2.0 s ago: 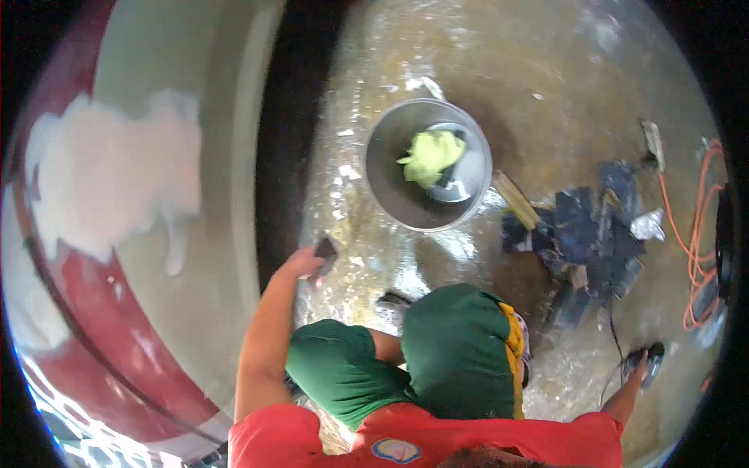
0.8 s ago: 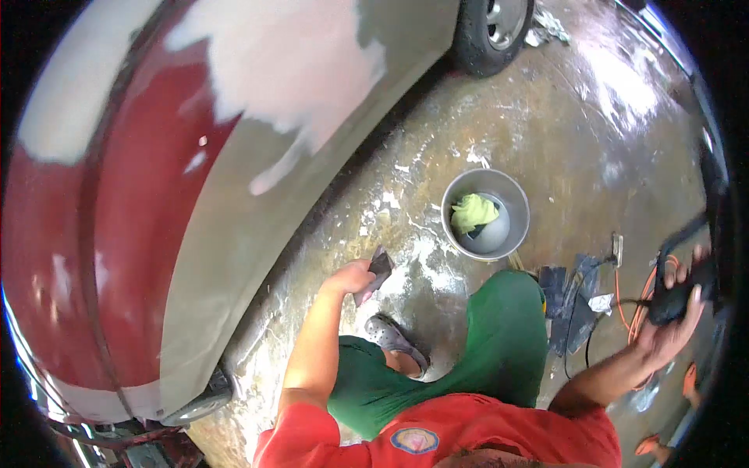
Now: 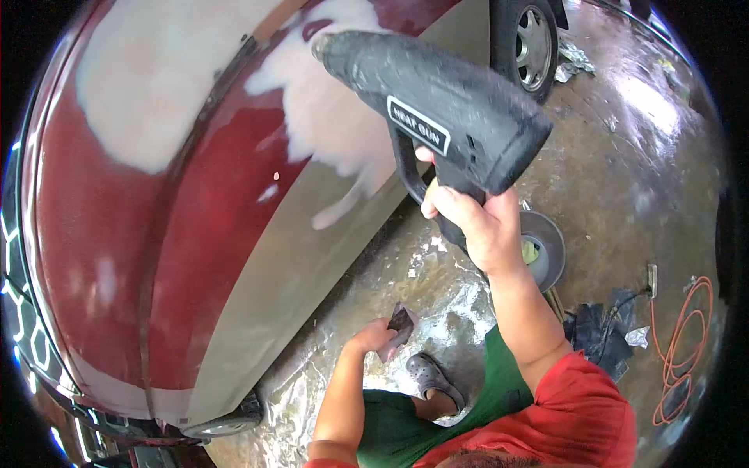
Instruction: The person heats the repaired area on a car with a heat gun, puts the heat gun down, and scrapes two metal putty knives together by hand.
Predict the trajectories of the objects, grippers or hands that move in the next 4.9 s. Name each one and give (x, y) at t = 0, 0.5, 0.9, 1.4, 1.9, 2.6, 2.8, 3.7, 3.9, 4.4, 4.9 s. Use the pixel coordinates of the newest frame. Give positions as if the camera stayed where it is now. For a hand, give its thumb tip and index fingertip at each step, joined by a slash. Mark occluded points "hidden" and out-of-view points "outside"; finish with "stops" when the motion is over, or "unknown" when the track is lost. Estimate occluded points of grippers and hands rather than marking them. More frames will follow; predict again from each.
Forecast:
black heat gun: (451, 117) (459, 89) (446, 98) (432, 115) (471, 88) (493, 78) (503, 76) (507, 59) (492, 61) (448, 92) (425, 131)
right hand: (446, 193)/(431, 157) (468, 177)/(441, 128) (457, 187)/(438, 137) (438, 207)/(423, 158) (464, 175)/(456, 130) (487, 166)/(478, 124) (490, 161)/(474, 120) (518, 151)/(501, 105) (506, 156)/(490, 106) (465, 181)/(449, 133) (441, 228)/(425, 167)

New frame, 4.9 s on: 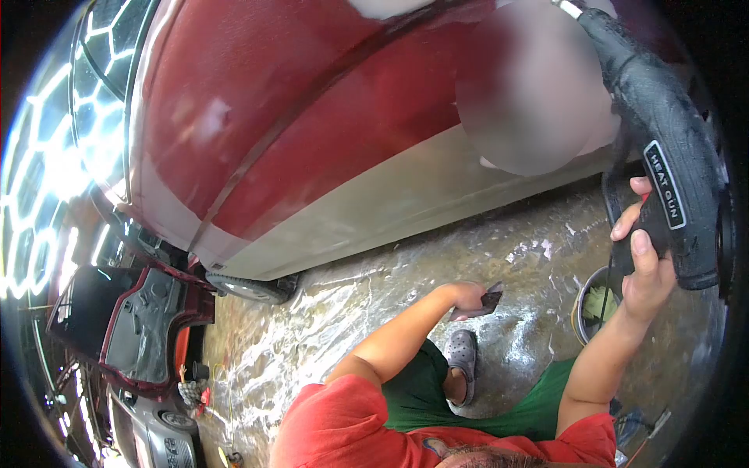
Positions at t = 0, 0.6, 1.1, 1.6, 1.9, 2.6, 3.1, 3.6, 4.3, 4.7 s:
black heat gun: (665, 158) (619, 203) (648, 168) (683, 169) (697, 176) (700, 180) (690, 173) (663, 166) (639, 172) (633, 178)
right hand: (640, 236)/(646, 181) (601, 259)/(620, 224) (618, 235)/(636, 214) (650, 222)/(656, 216) (662, 219)/(669, 211) (670, 226)/(680, 197) (668, 233)/(668, 205) (646, 232)/(651, 223) (633, 250)/(643, 223) (630, 251)/(640, 224)

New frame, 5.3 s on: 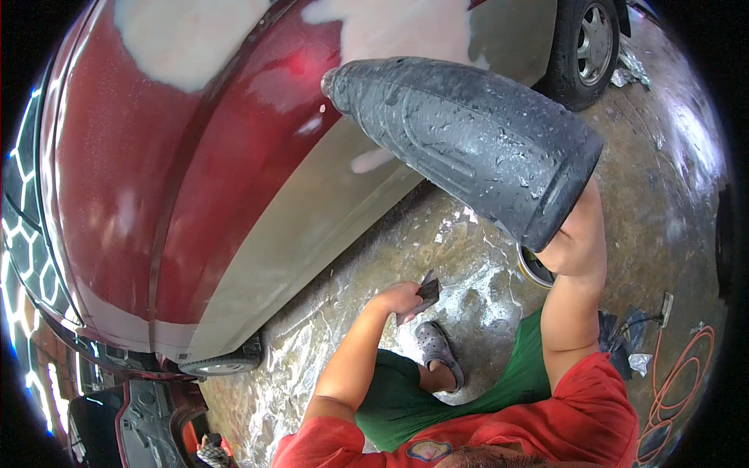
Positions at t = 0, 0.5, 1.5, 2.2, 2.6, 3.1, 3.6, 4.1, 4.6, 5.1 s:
black heat gun: (470, 140) (465, 151) (531, 92) (563, 71) (563, 71) (518, 102) (378, 122) (210, 106) (115, 72) hidden
pair of metal putty knives: (426, 294) (426, 294) (424, 296) (424, 295) (424, 295) (424, 295) (423, 290) (414, 289) stops
right hand: (510, 214)/(507, 180) (500, 218)/(496, 182) (513, 154)/(513, 142) (535, 135)/(533, 127) (539, 136)/(533, 125) (503, 187)/(511, 152) (438, 206)/(433, 129) (289, 205)/(256, 114) (162, 138)/(142, 63) unknown

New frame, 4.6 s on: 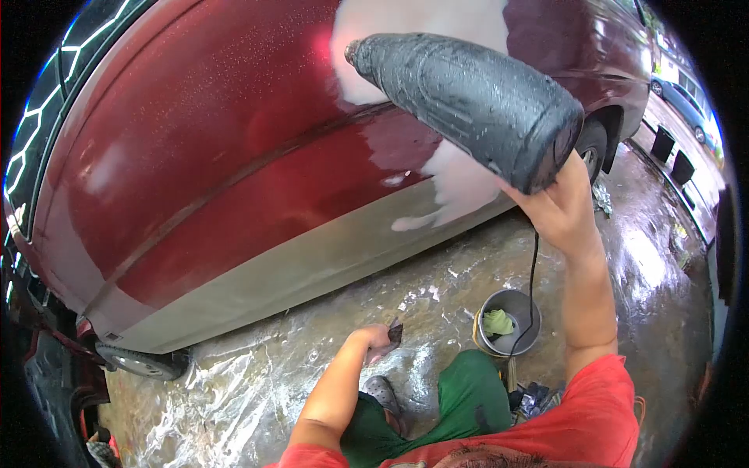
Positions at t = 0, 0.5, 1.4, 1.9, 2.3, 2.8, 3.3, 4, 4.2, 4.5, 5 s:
black heat gun: (474, 103) (498, 32) (607, 56) (624, 65) (621, 64) (627, 66) (629, 73) (621, 74) (611, 82) (591, 90) (540, 74)
right hand: (509, 178)/(507, 136) (520, 98)/(513, 77) (606, 32)/(591, 27) (619, 37)/(610, 38) (615, 30)/(608, 29) (622, 35)/(615, 31) (627, 47)/(623, 45) (619, 105)/(614, 104) (613, 121)/(609, 115) (596, 138)/(593, 123) (549, 133)/(548, 116)

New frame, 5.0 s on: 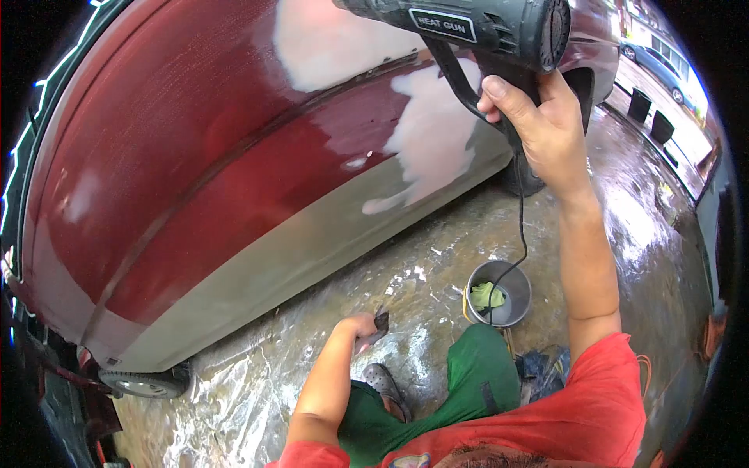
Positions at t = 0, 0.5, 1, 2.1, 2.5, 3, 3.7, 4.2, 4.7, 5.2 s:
black heat gun: (474, 26) (400, 61) (429, 209) (435, 248) (449, 238) (443, 244) (446, 248) (467, 234) (492, 216) (461, 239)
right hand: (493, 83)/(492, 68) (437, 125)/(433, 85) (448, 264)/(452, 240) (457, 286)/(461, 258) (458, 293)/(470, 257) (457, 293)/(468, 258) (460, 287)/(468, 257) (463, 287)/(468, 262) (484, 262)/(487, 251) (483, 271)/(487, 249)

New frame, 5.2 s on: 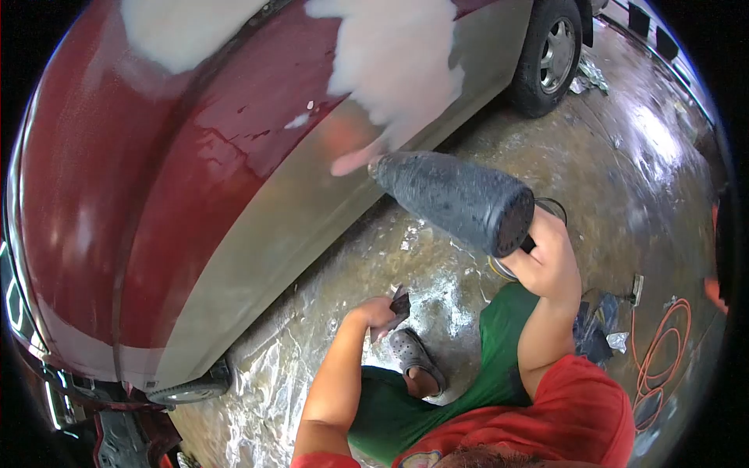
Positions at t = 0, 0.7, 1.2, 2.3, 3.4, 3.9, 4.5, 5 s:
black heat gun: (456, 199) (564, 122) (585, 117) (546, 134) (461, 182) (479, 179) (499, 138) hidden
right hand: (497, 245)/(499, 211) (555, 179)/(561, 168) (570, 178)/(577, 157) (546, 201)/(550, 182) (483, 254)/(496, 215) (505, 249)/(508, 217) (528, 208)/(530, 170) unknown

